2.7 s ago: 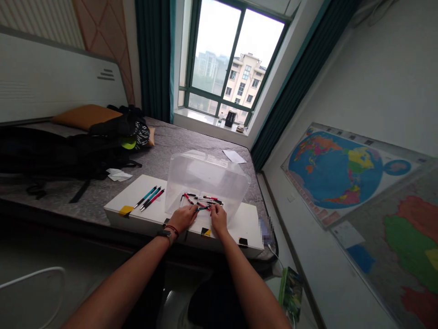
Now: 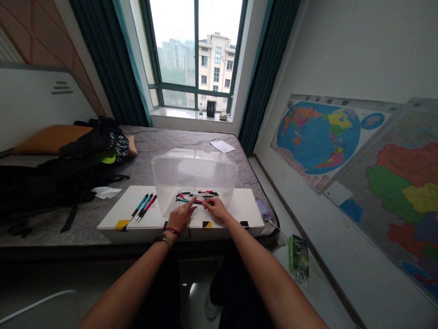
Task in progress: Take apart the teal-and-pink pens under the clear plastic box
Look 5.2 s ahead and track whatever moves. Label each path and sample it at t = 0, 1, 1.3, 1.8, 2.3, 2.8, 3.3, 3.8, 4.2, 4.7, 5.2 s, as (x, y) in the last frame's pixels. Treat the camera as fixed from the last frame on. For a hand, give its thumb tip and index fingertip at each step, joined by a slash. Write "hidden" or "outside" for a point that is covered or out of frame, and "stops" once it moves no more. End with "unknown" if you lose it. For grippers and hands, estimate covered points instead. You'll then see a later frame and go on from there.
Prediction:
right hand: (202, 203)/(204, 206) (197, 204)/(198, 203) (199, 201)/(200, 208) (200, 199)/(201, 207) (199, 202)/(201, 206) (202, 196)/(204, 196) (197, 185)/(195, 185) (203, 194)/(201, 203) (197, 202)/(200, 207) stops

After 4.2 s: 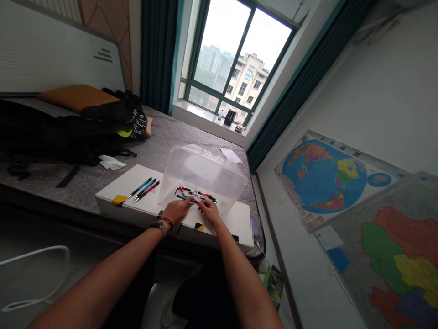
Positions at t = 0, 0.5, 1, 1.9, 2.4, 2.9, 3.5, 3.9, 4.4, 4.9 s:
right hand: (198, 202)/(198, 207) (197, 204)/(199, 203) (199, 201)/(198, 205) (198, 203)/(197, 202) (199, 202)/(197, 202) (198, 204)/(199, 201) (202, 201)/(203, 201) (202, 201)/(202, 202) (208, 198)/(207, 198) (209, 199)/(209, 197)

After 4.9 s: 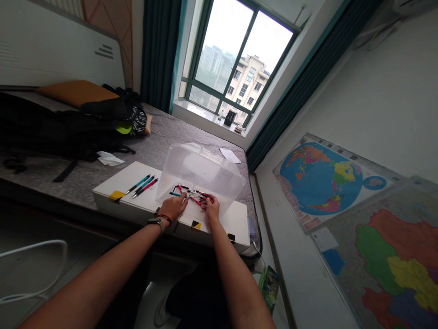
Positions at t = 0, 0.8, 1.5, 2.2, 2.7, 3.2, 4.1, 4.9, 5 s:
teal pen with black grip: (179, 196) (179, 196) (178, 195) (179, 195) (176, 194) (181, 189) (180, 190) (196, 185) (197, 182)
left hand: (188, 199)/(185, 197) (189, 201)/(186, 197) (188, 200)/(185, 197) (189, 200)/(186, 197) (186, 198)/(184, 196) (183, 200)/(184, 198) (186, 199)/(184, 199) (198, 194)/(196, 194) (199, 193)/(198, 193)
right hand: (207, 197)/(207, 196) (199, 199)/(198, 202) (207, 200)/(206, 197) (200, 199)/(199, 202) (207, 196)/(206, 200) (203, 199)/(204, 197) (204, 198)/(203, 201) stops

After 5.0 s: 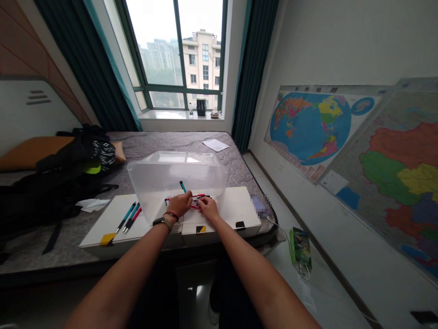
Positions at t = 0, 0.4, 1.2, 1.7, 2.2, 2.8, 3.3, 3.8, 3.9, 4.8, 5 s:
teal pen with black grip: (184, 188) (179, 180) (182, 203) (187, 204) (190, 198) (181, 196) stops
pink pen with black grip: (133, 219) (133, 219) (133, 219) (133, 219) (133, 219) (133, 219) (136, 212) (140, 210) (139, 206) (185, 200) (187, 200)
left hand: (190, 197)/(190, 197) (185, 190)/(187, 190) (179, 213)/(189, 208) (182, 210)/(191, 208) (181, 203)/(187, 204) (171, 225)/(179, 222) (136, 210)/(139, 209) (140, 208)/(141, 206) (138, 207)/(138, 204) (182, 205)/(185, 199) (184, 206)/(187, 200)

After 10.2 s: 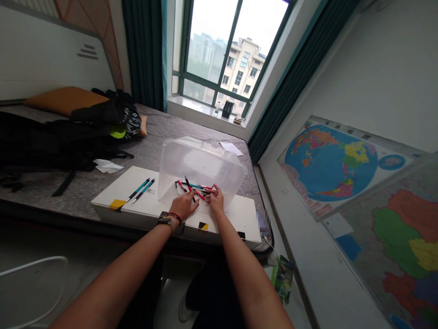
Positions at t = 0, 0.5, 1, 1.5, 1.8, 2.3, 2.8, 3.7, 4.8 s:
right hand: (210, 194)/(213, 184) (212, 187)/(208, 192) (211, 187)/(209, 196) (207, 189)/(206, 196) (208, 189)/(210, 186) (207, 189)/(206, 198) stops

